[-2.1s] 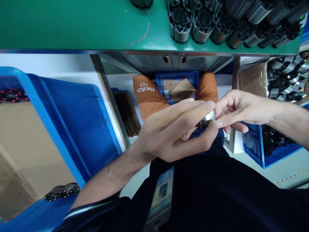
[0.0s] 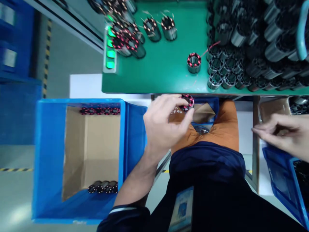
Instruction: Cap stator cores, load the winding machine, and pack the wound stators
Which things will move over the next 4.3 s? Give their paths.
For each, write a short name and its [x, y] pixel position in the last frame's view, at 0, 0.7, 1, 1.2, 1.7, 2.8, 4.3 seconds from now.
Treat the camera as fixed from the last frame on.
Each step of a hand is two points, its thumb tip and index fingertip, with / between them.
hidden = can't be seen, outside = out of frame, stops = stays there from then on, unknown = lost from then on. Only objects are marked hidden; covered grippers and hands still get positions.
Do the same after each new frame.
red-wire wound stator: [187, 102] [180, 70] stops
copper-wire wound stator: [169, 28] [171, 14] [249, 128] [244, 121] [229, 123] [229, 128] [212, 134]
left hand: [193, 108]/[191, 104] [184, 31]/[172, 29] [238, 135]/[260, 99] [226, 127]/[228, 115] [214, 128]/[211, 123] [205, 122]/[203, 122] [229, 138]/[216, 125]
right hand: [251, 135]/[260, 137] [229, 147]/[232, 149] [241, 122]/[230, 102] [237, 113]/[226, 103] [227, 122]/[227, 106] [224, 127]/[224, 107] [216, 132]/[215, 124]

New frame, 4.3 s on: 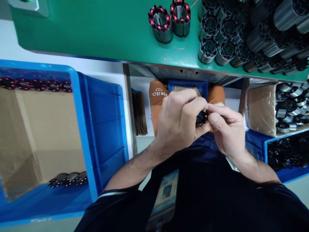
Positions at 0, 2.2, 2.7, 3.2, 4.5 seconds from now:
copper-wire wound stator: [201, 117] [213, 125] [212, 128] [212, 128] [175, 25]
left hand: [218, 124]/[205, 109] [211, 128]/[221, 122] [211, 131]/[220, 124] [210, 131]/[215, 129] outside
right hand: [205, 117]/[204, 107] [228, 134]/[248, 134] [224, 130]/[244, 139] [217, 140]/[228, 140] [209, 138]/[207, 138]

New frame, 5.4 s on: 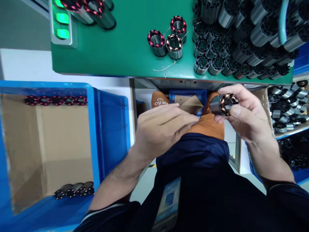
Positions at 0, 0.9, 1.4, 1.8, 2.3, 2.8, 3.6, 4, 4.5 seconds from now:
copper-wire wound stator: [225, 104] [209, 121] [210, 119] [205, 124] [201, 115] [200, 115] [195, 120] [203, 118] [203, 125]
left hand: [192, 120]/[196, 122] [210, 123]/[206, 120] [205, 135]/[194, 104] [214, 138]/[214, 111] [219, 122]/[205, 104] [222, 125]/[203, 105] [212, 124]/[207, 113] [206, 124]/[201, 112] [205, 131]/[215, 124]
right hand: [223, 113]/[216, 95] [208, 134]/[205, 101] [210, 136]/[206, 98] [208, 123]/[211, 119] [210, 124]/[213, 120] [207, 122]/[208, 118] [205, 120]/[202, 118] [209, 124]/[213, 124] [222, 122]/[220, 123]

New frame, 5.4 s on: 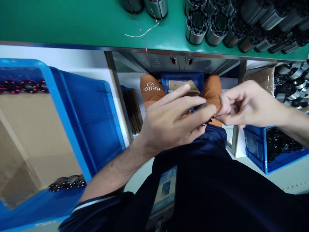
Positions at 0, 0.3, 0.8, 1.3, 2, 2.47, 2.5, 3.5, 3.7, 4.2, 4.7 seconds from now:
copper-wire wound stator: [207, 117] [200, 108] [197, 110] [187, 103] outside stops
red-wire wound stator: hidden hidden hidden hidden outside hidden hidden hidden hidden [214, 99] hidden
left hand: [203, 119]/[215, 115] [201, 114]/[209, 113] [200, 115]/[207, 108] [187, 111]/[189, 105] outside unknown
right hand: [209, 123]/[224, 123] [220, 117]/[233, 115] [225, 117]/[236, 110] [228, 113]/[234, 112] [208, 138]/[205, 135] [201, 94]/[197, 54] [197, 94]/[192, 57] [211, 104]/[220, 65] [217, 99]/[217, 69] [215, 108]/[210, 79] [198, 122]/[196, 91]

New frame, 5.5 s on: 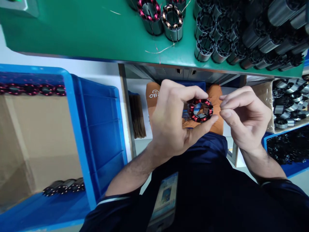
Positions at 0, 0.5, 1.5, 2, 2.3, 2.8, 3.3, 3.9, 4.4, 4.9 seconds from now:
red-wire wound stator: [200, 110] [202, 117] [206, 134] [205, 126] [211, 120] [209, 122] [210, 124] [184, 99] [128, 15] [128, 15]
red-wire wound stator: outside outside outside outside outside outside outside outside outside [153, 50]
left hand: [222, 117]/[207, 98] [213, 117]/[212, 104] [211, 139]/[214, 130] [206, 131]/[216, 125] [213, 126]/[217, 125] [211, 126]/[217, 119] [210, 128]/[218, 119] [188, 106]/[189, 96] [105, 4]/outside unknown
right hand: [217, 113]/[217, 112] [207, 112]/[202, 110] [223, 143]/[221, 134] [213, 135]/[232, 136] [230, 125]/[226, 122] [231, 137]/[243, 126] [222, 129]/[242, 133] [231, 125]/[233, 116] [214, 143]/[213, 136] [214, 116]/[210, 109]

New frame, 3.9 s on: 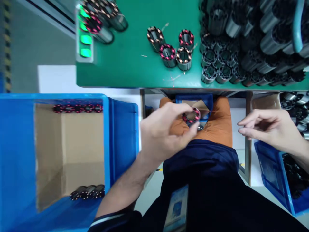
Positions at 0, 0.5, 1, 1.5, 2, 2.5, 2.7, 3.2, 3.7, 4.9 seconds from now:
red-wire wound stator: [192, 117] [152, 58] stops
red-wire wound stator: [99, 30] [99, 30] [171, 89] [221, 124] [233, 118] [231, 124] [229, 122] [226, 129] [225, 126] [205, 125]
left hand: [195, 121]/[196, 114] [137, 51]/[103, 26] [182, 101]/[147, 66] [208, 130]/[212, 132] [203, 124]/[202, 126] [211, 116]/[208, 115] [226, 144]/[216, 123] [225, 127]/[219, 123] [216, 138]/[198, 111] [230, 134]/[215, 115]
right hand: [236, 138]/[239, 130] [222, 156]/[221, 149] [220, 130]/[216, 122] [219, 126]/[215, 112] [237, 117]/[230, 102] [234, 125]/[227, 103] [229, 122]/[223, 103] [223, 134]/[221, 110] [225, 132]/[224, 104] [225, 122]/[224, 119]

